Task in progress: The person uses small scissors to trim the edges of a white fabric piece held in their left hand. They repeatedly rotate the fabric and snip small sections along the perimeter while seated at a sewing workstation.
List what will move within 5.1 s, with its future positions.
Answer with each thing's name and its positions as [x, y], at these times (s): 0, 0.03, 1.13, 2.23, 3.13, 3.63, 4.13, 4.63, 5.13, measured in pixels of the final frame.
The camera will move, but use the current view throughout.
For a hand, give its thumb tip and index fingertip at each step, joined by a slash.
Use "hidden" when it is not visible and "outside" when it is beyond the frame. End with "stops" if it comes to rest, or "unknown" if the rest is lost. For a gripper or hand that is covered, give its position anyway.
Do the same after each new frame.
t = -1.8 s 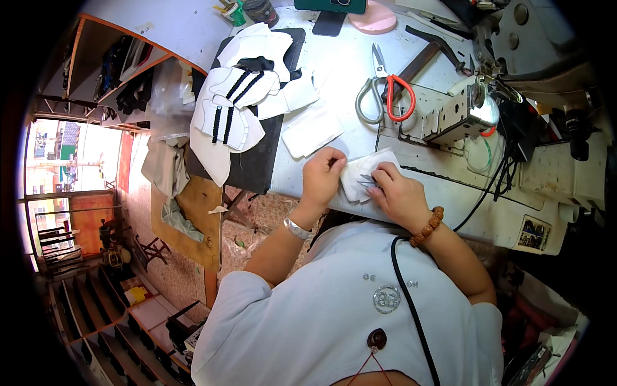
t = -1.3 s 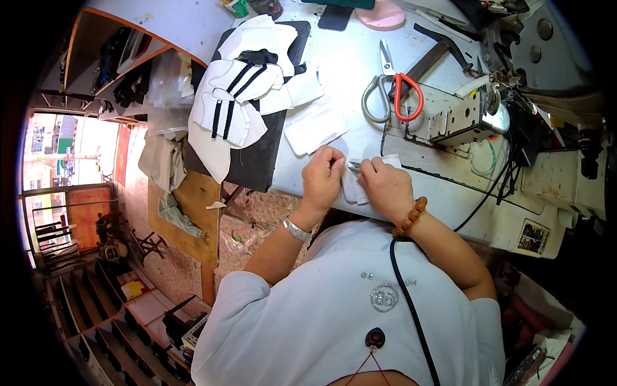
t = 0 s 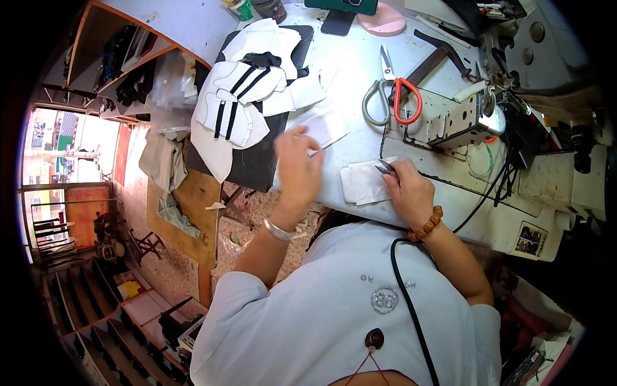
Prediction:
white stitched fabric piece: [367, 181] [367, 181] [380, 196] [383, 201] [382, 205] [382, 207] [382, 204] [382, 202] [380, 208]
small metal thread snips: [387, 169] [387, 170] [400, 177] [401, 177] [402, 172] [401, 173] [395, 172] [407, 169] [403, 175]
left hand: [322, 152]/[316, 142] [334, 157]/[327, 145] [374, 184]/[384, 173] [376, 192]/[387, 170] [378, 190]/[386, 169] [377, 191]/[385, 168] [379, 190]/[382, 166] [374, 195]/[383, 175] [381, 183]/[387, 180]
right hand: [384, 178]/[391, 170] [386, 179]/[393, 171] [400, 188]/[409, 173] [400, 187]/[409, 173] [404, 185]/[414, 168] [404, 186]/[413, 170] [393, 182]/[397, 173] [403, 174]/[406, 166] [402, 184]/[413, 168]

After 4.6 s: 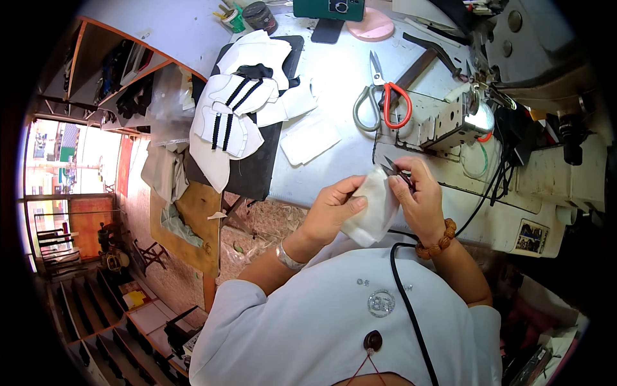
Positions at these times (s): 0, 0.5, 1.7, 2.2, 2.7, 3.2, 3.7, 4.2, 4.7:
small metal thread snips: [397, 172] [392, 178] [391, 182] [400, 161] [392, 185] [393, 186] [393, 186] [393, 186] [383, 174]
left hand: [366, 200]/[374, 179] [372, 188]/[377, 184] [373, 193]/[382, 187] [378, 199]/[384, 193] [378, 191]/[384, 184] [378, 193]/[384, 186] [377, 192]/[384, 186] [377, 194]/[384, 187] [370, 184]/[374, 178]
right hand: [393, 177]/[396, 169] [392, 188]/[402, 171] [395, 194]/[402, 176] [402, 167]/[405, 163] [395, 198]/[404, 180] [397, 198]/[405, 181] [398, 198]/[406, 180] [397, 196]/[405, 180] [385, 183]/[393, 174]

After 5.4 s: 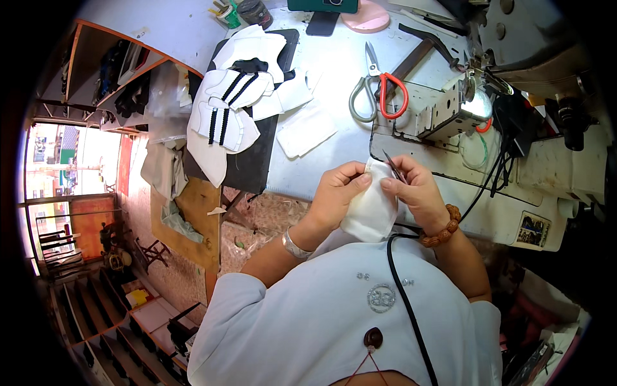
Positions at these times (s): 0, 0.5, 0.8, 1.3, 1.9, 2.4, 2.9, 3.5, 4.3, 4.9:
white stitched fabric piece: [372, 203] [374, 204] [394, 204] [388, 197] [388, 199] [396, 192] [370, 183] [377, 192] [372, 188] [348, 163]
small metal thread snips: [395, 169] [401, 162] [417, 162] [419, 158] [418, 158] [428, 148] [415, 166] [397, 177] [397, 173] [411, 168]
left hand: [371, 178]/[377, 176] [359, 150]/[359, 154] [352, 163]/[343, 160] [369, 160]/[366, 158] [360, 172]/[366, 162] [328, 138]/[320, 139] [346, 169]/[351, 163] [371, 183]/[370, 174] [375, 169]/[371, 166] [360, 192]/[364, 184]
right hand: [384, 180]/[383, 169] [385, 176]/[385, 171] [401, 166]/[401, 163] [401, 166]/[400, 161] [400, 167]/[398, 161] [411, 159]/[408, 155] [399, 175]/[399, 180] [387, 186]/[386, 184] [381, 184]/[382, 181] [400, 175]/[403, 174]

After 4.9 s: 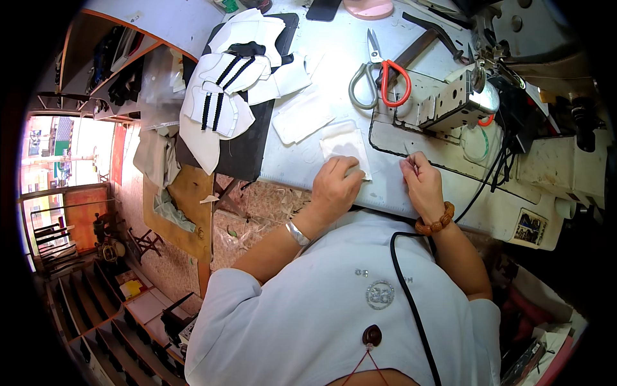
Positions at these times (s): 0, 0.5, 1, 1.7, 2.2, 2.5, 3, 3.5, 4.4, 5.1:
white stitched fabric piece: [345, 151] [344, 152] [343, 152] [344, 152] [344, 153] [343, 152] [343, 152] [341, 147] [361, 180] [375, 192]
small metal thread snips: [411, 157] [385, 174] [379, 174] [379, 173] [377, 173] [384, 155] [379, 174] [399, 165] [384, 153] [399, 160]
left hand: [357, 181]/[362, 173] [357, 183]/[365, 178] [356, 184]/[365, 178] [354, 184]/[367, 178] [354, 184]/[366, 178] [354, 183]/[366, 177] [358, 182]/[364, 177] [367, 176]/[369, 168] [354, 154]/[354, 155] [370, 168]/[371, 169]
right hand: [399, 165]/[402, 164] [386, 183]/[391, 171] [387, 183]/[387, 171] [387, 182]/[386, 170] [386, 182]/[384, 169] [382, 167]/[387, 154] [385, 182]/[386, 171] [387, 170]/[390, 162] [370, 171]/[370, 146] [384, 170]/[387, 162]

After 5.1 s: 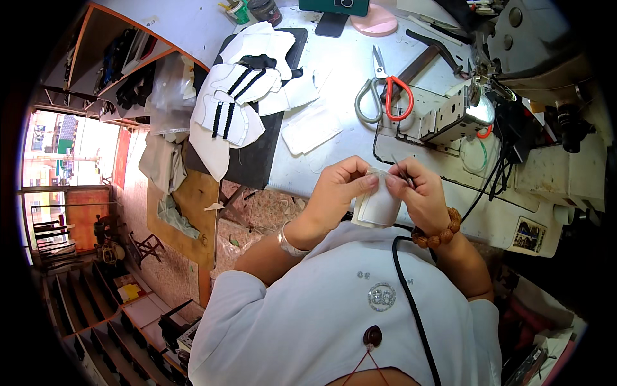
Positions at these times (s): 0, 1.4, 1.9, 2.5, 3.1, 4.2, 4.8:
white stitched fabric piece: [378, 201] [378, 185] [374, 181] [374, 169] [368, 175] [378, 187] [378, 203]
small metal thread snips: [401, 171] [401, 181] [393, 188] [389, 174] [396, 169] [423, 170] [417, 180]
left hand: [374, 177]/[374, 178] [370, 178]/[374, 182] [368, 169]/[364, 170] [372, 182]/[372, 182] [362, 160]/[364, 166] [351, 168]/[351, 153] [368, 186]/[367, 179]
right hand: [387, 180]/[390, 173] [386, 190]/[392, 171] [375, 182]/[378, 184] [375, 176]/[382, 170] [386, 176]/[398, 167] [405, 185]/[404, 175] [397, 201]/[394, 186]

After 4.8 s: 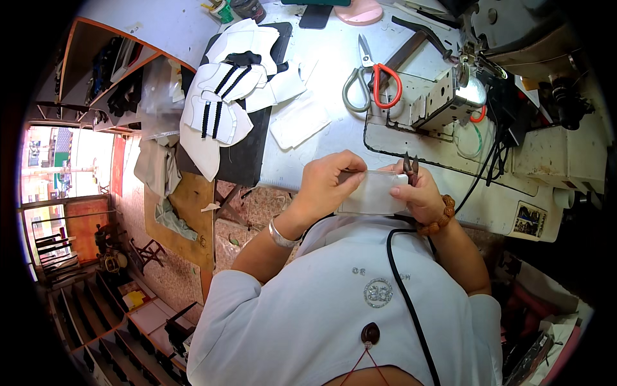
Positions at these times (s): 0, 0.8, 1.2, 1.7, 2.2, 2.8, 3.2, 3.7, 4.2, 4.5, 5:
white stitched fabric piece: [372, 193] [375, 199] [377, 195] [373, 197] [373, 196] [369, 202] [369, 202] [370, 208] [370, 212] [371, 208] [373, 203]
left hand: [360, 177]/[360, 170] [357, 175]/[354, 174] [362, 179]/[367, 173] [356, 170]/[354, 169] [358, 179]/[364, 174] [354, 164]/[352, 165] [366, 173]/[373, 158] [366, 157]/[364, 154] [378, 175]/[374, 180] [359, 155]/[356, 164] [361, 186]/[363, 178]
right hand: [391, 190]/[388, 175] [386, 191]/[386, 179] [390, 185]/[391, 170] [385, 187]/[385, 168] [383, 185]/[386, 166] [383, 187]/[384, 166] [384, 190]/[385, 162] [384, 194]/[384, 155] [383, 194]/[381, 159] [386, 189]/[385, 162] [387, 191]/[389, 161]

